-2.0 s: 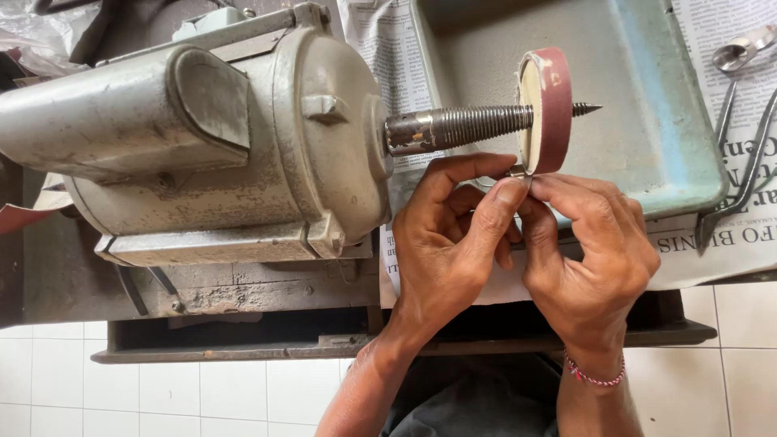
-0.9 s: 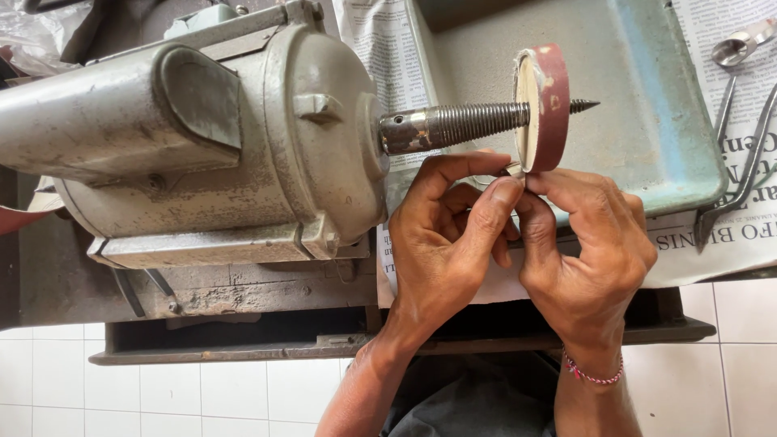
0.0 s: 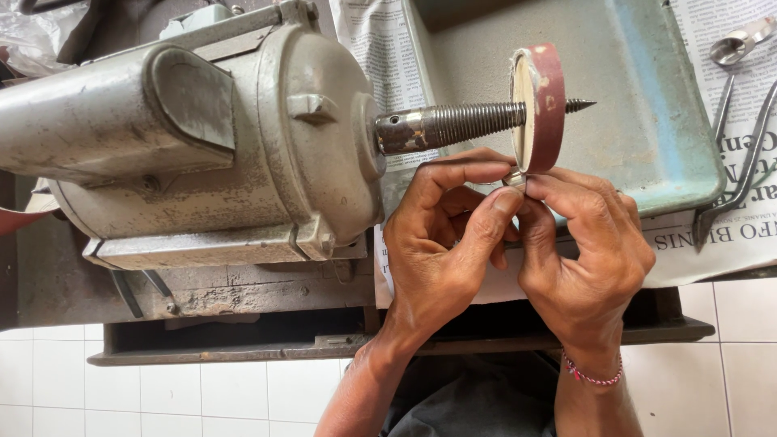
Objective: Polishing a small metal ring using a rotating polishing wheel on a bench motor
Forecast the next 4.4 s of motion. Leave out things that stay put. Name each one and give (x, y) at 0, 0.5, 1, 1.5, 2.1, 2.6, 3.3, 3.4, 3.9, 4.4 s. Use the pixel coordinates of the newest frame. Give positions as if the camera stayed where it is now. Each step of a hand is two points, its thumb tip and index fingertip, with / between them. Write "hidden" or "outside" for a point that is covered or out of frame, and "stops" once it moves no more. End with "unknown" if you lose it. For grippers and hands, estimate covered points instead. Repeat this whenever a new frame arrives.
small silver ring: (515, 180) (515, 171) (518, 187) (520, 185) (515, 180) (512, 171) (511, 176) (512, 176) (508, 168) (504, 198)
left hand: (510, 196)/(498, 177) (506, 184)/(504, 163) (510, 209)/(502, 188) (512, 209)/(502, 178) (512, 201)/(496, 175) (507, 188)/(500, 163) (507, 190)/(498, 156) (506, 191)/(502, 162) (503, 184)/(499, 159) (503, 218)/(490, 190)
right hand: (537, 188)/(531, 185) (538, 180)/(527, 184) (542, 196)/(528, 186) (539, 194)/(531, 187) (533, 186)/(528, 183) (533, 181)/(527, 180) (537, 184)/(528, 182) (537, 185)/(526, 180) (539, 182)/(526, 180) (745, 254)/(735, 233)

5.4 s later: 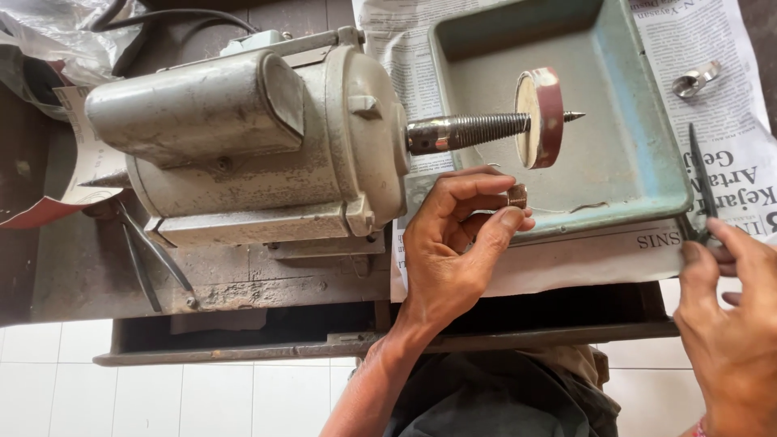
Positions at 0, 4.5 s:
dark metal pliers: (704, 200) (696, 221)
right hand: (702, 248)/(715, 224) (728, 234)/(717, 210)

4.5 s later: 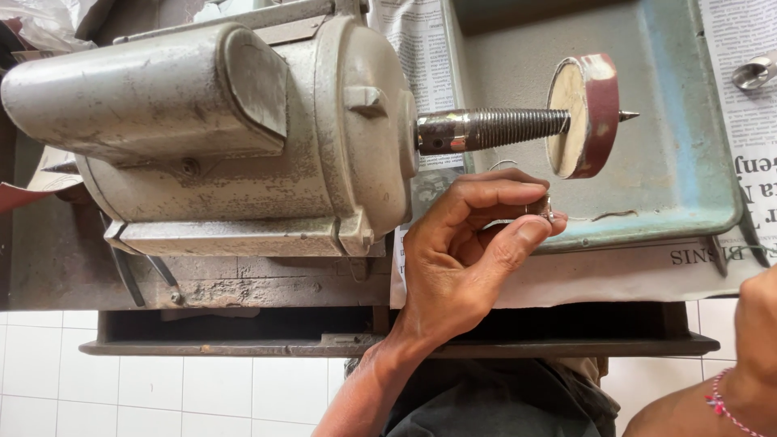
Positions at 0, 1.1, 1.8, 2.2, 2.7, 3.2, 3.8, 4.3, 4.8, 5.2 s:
small silver ring: (540, 208) (557, 205) (551, 189) (555, 191) (548, 185) (549, 187) (551, 185) (551, 189) stops
left hand: (542, 229)/(536, 197) (549, 226)/(539, 189) (543, 204)/(540, 184) (546, 209)/(538, 179) (545, 204)/(534, 180) (551, 206)/(537, 179) (552, 204)/(542, 178) (546, 203)/(538, 174) (548, 202)/(540, 172) (551, 199)/(545, 173)
right hand: (769, 251)/(757, 221) (575, 203)/(578, 205) (574, 193)/(571, 186) (575, 196)/(576, 197) (569, 196)/(566, 195) (573, 193)/(568, 196) (569, 193)/(567, 195) (573, 189)/(572, 191) (574, 188)/(572, 192) (573, 189)/(573, 184)

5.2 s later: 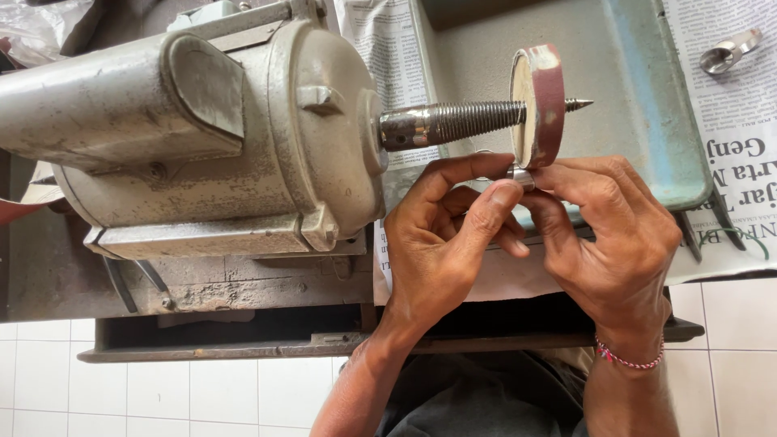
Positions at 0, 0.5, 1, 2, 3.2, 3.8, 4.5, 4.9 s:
left hand: (512, 188)/(508, 163) (508, 189)/(503, 164) (515, 192)/(508, 169) (517, 197)/(507, 168) (518, 188)/(508, 169) (514, 195)/(506, 164) (514, 194)/(506, 197) (513, 193)/(509, 196)

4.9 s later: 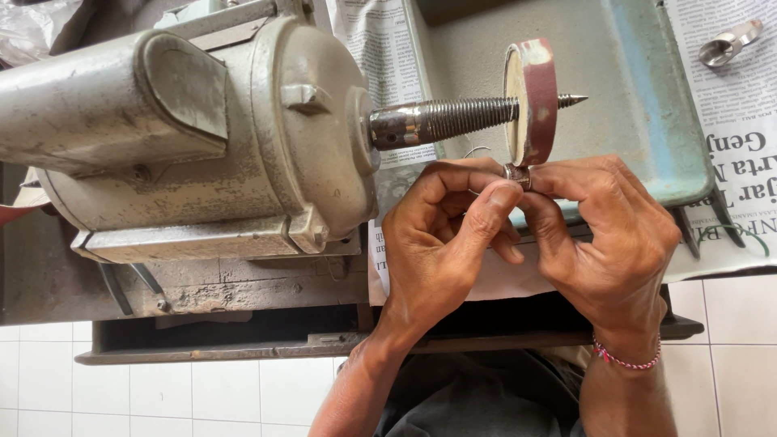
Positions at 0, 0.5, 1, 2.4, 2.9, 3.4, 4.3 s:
left hand: (508, 190)/(504, 194) (519, 198)/(508, 182) (509, 197)/(504, 179) (504, 184)/(501, 171) (502, 185)/(508, 168) (511, 195)/(511, 180) (511, 188)/(510, 168)
right hand: (524, 178)/(538, 182) (530, 179)/(537, 182) (535, 179)/(537, 184) (527, 186)/(536, 183) (536, 180)/(534, 182) stops

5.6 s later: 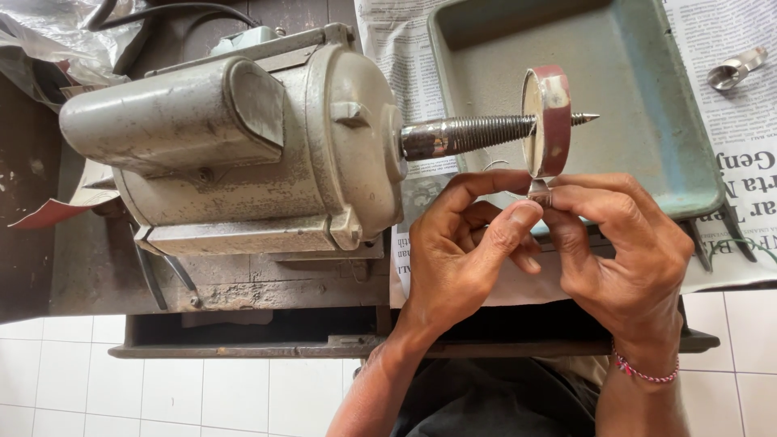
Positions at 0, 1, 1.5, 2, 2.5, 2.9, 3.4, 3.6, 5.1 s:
small silver ring: (540, 193) (533, 195) (531, 196) (536, 190) (531, 184) (531, 181) (532, 178) (533, 179) (526, 204)
left hand: (534, 210)/(528, 181) (530, 214)/(524, 185) (516, 203)/(525, 186) (536, 208)/(528, 177) (534, 201)/(526, 171) (530, 195)/(524, 172) (534, 191)/(523, 179) (534, 194)/(524, 180) (519, 215)/(517, 198)
right hand: (556, 196)/(553, 200) (552, 198)/(549, 199) (547, 203)/(542, 205) (552, 190)/(555, 196) (551, 181)/(549, 182) (543, 179)/(545, 180) (548, 180)/(553, 184) (548, 182)/(555, 183) (541, 211)/(535, 210)

